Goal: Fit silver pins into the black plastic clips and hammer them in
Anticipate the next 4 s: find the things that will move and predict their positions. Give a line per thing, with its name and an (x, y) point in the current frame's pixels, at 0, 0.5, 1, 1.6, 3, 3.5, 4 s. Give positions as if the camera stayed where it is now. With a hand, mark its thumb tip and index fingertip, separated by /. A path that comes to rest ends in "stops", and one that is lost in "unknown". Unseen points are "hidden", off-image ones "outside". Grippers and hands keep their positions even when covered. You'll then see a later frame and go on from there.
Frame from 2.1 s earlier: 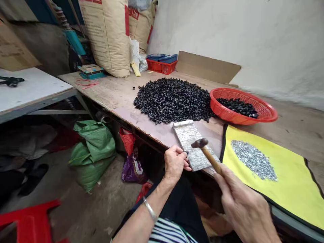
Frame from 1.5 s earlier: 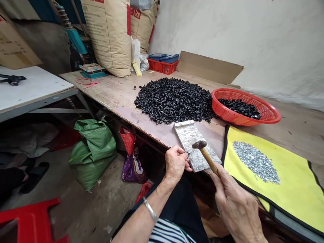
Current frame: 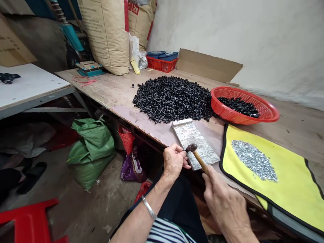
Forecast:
wooden-handled hammer: (204, 167) (214, 164) (211, 149) (217, 159) stops
black plastic clip: (185, 151) (186, 151) (187, 162) (189, 169) (200, 191) stops
left hand: (188, 152)/(185, 152) (188, 150)/(184, 152) (186, 163)/(183, 166) (187, 169)/(187, 171) unknown
right hand: (214, 174)/(212, 163) (213, 169)/(212, 161) (217, 156)/(216, 159) (196, 171)/(192, 170) (205, 193)/(202, 196) (204, 198)/(202, 198) (202, 197)/(198, 197)

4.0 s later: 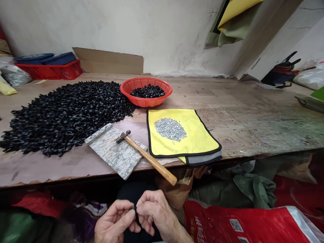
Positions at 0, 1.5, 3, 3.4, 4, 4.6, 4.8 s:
wooden-handled hammer: (145, 155) (150, 159) (145, 162) (147, 149) (139, 152) (143, 154) (143, 154)
black plastic clip: (135, 209) (108, 173) (107, 174) (102, 176) (96, 202) (97, 209) (99, 210)
left hand: (136, 209)/(134, 207) (110, 170)/(105, 173) (108, 175)/(104, 177) (104, 175)/(100, 179) (91, 206)/(91, 206) (93, 211)/(93, 210) (97, 211)/(99, 214)
right hand: (139, 210)/(137, 213) (140, 160)/(146, 166) (138, 183)/(137, 173) (138, 163)/(142, 161) (128, 172)/(130, 172) (103, 211)/(105, 207) (104, 212)/(108, 205)

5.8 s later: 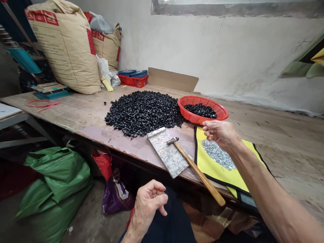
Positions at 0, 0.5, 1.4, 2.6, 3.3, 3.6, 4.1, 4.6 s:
black plastic clip: hidden hidden (157, 159) (169, 185) (166, 177) (167, 179) (166, 180) (169, 181)
left hand: (168, 194)/(165, 193) (130, 135)/(131, 131) (158, 155)/(155, 153) (172, 187)/(169, 183) (168, 179)/(163, 177) (169, 181)/(164, 179) stops
right hand: (204, 123)/(202, 126) (169, 170)/(170, 174) (169, 173)/(170, 170) (180, 190)/(173, 193) (222, 153)/(221, 156) (221, 154)/(220, 156) (226, 157)/(225, 158) (227, 152)/(228, 154)

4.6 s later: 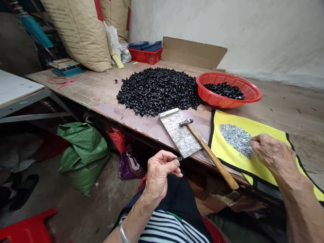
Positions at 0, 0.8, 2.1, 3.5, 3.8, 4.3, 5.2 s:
wooden-handled hammer: (204, 145) (204, 145) (204, 145) (204, 145) (202, 145) (206, 150) (207, 153)
black plastic clip: (179, 159) (179, 160) (179, 165) (177, 153) (178, 146) (176, 145) (175, 143)
left hand: (180, 160)/(176, 159) (180, 161)/(175, 160) (181, 168)/(178, 168) (179, 151)/(175, 151) (180, 145)/(175, 145) stops
right hand: (249, 138)/(249, 140) (249, 140)/(246, 142) (181, 164)/(185, 169) (197, 147)/(199, 145) (199, 146)/(204, 145) (205, 156)/(206, 160) (208, 161)/(208, 151)

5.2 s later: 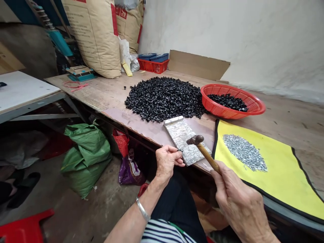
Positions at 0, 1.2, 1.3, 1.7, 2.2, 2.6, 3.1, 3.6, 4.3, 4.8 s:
wooden-handled hammer: (212, 162) (199, 164) (208, 161) (208, 161) (215, 163) (205, 155) (198, 147) (203, 152) stops
black plastic clip: (181, 151) (179, 150) (180, 150) (179, 151) (179, 151) (178, 151) (177, 169) (184, 175) (210, 137) hidden
left hand: (184, 152)/(178, 153) (183, 151)/(178, 152) (183, 151)/(177, 152) (184, 151)/(177, 152) (183, 151)/(177, 152) (180, 151)/(175, 153) (180, 172)/(174, 172) (185, 180)/(187, 181) (185, 174)/(182, 166) (155, 128)/(157, 125)
right hand: (213, 170)/(213, 161) (209, 174)/(207, 157) (211, 174)/(212, 156) (213, 171)/(211, 158) (211, 173)/(212, 158) (204, 158)/(203, 156) (200, 152)/(198, 152) (186, 182)/(185, 172) (213, 134)/(216, 140) (201, 147)/(201, 147)

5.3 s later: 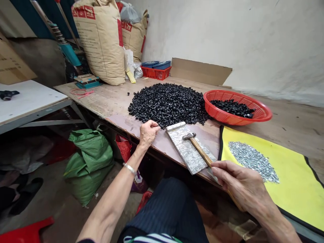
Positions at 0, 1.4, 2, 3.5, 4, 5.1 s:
black plastic clip: (158, 126) (194, 188) (189, 175) (187, 181) (189, 185) (188, 165)
left hand: (161, 128)/(160, 128) (201, 194)/(197, 186) (189, 177)/(185, 175) (192, 184)/(186, 183) (192, 188)/(189, 188) (192, 163)/(186, 163)
right hand: (212, 167)/(210, 169) (203, 192)/(192, 192) (252, 156)/(247, 155) (190, 180)/(191, 176) (191, 185)/(192, 182) (206, 160)/(209, 160)

